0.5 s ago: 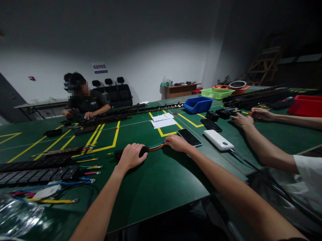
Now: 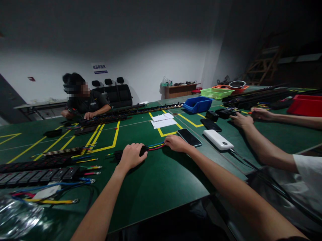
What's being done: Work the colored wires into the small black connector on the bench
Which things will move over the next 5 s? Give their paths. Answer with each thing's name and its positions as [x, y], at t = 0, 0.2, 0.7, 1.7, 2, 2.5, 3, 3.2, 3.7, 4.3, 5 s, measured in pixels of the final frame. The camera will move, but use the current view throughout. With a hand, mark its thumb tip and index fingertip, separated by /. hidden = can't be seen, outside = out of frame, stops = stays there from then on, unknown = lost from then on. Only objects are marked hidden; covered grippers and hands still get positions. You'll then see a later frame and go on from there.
right hand: [165, 143]/[166, 145] [166, 143]/[166, 145] [166, 143]/[166, 145] [167, 141]/[167, 142] [165, 142]/[166, 144] [163, 140]/[168, 144] [163, 140]/[163, 140] [162, 140]/[163, 142] [161, 143]/[161, 144] [163, 139]/[163, 140] [163, 139]/[163, 140]

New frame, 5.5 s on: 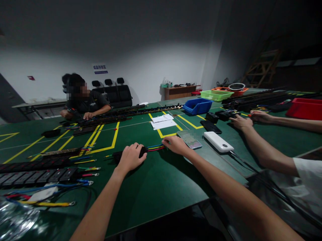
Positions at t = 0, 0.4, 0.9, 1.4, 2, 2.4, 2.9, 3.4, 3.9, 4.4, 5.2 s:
left hand: [147, 153]/[144, 148] [147, 153]/[144, 148] [147, 153]/[144, 147] [146, 151]/[142, 144] [143, 148]/[139, 142] stops

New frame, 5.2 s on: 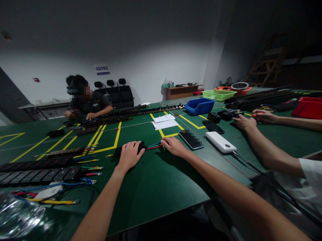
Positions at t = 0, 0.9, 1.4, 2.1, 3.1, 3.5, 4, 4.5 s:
right hand: [161, 141]/[161, 142] [161, 142]/[160, 142] [162, 142]/[161, 140] [162, 145]/[161, 142] [162, 142]/[162, 144] [162, 142]/[161, 143] [166, 139]/[165, 136] [165, 141]/[164, 138]

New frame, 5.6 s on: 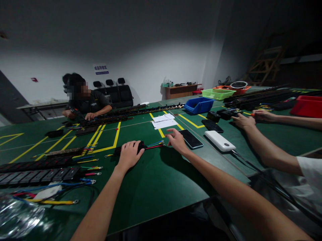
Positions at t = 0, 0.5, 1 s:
right hand: [168, 136]/[166, 132] [163, 139]/[162, 136] [162, 137]/[160, 136]

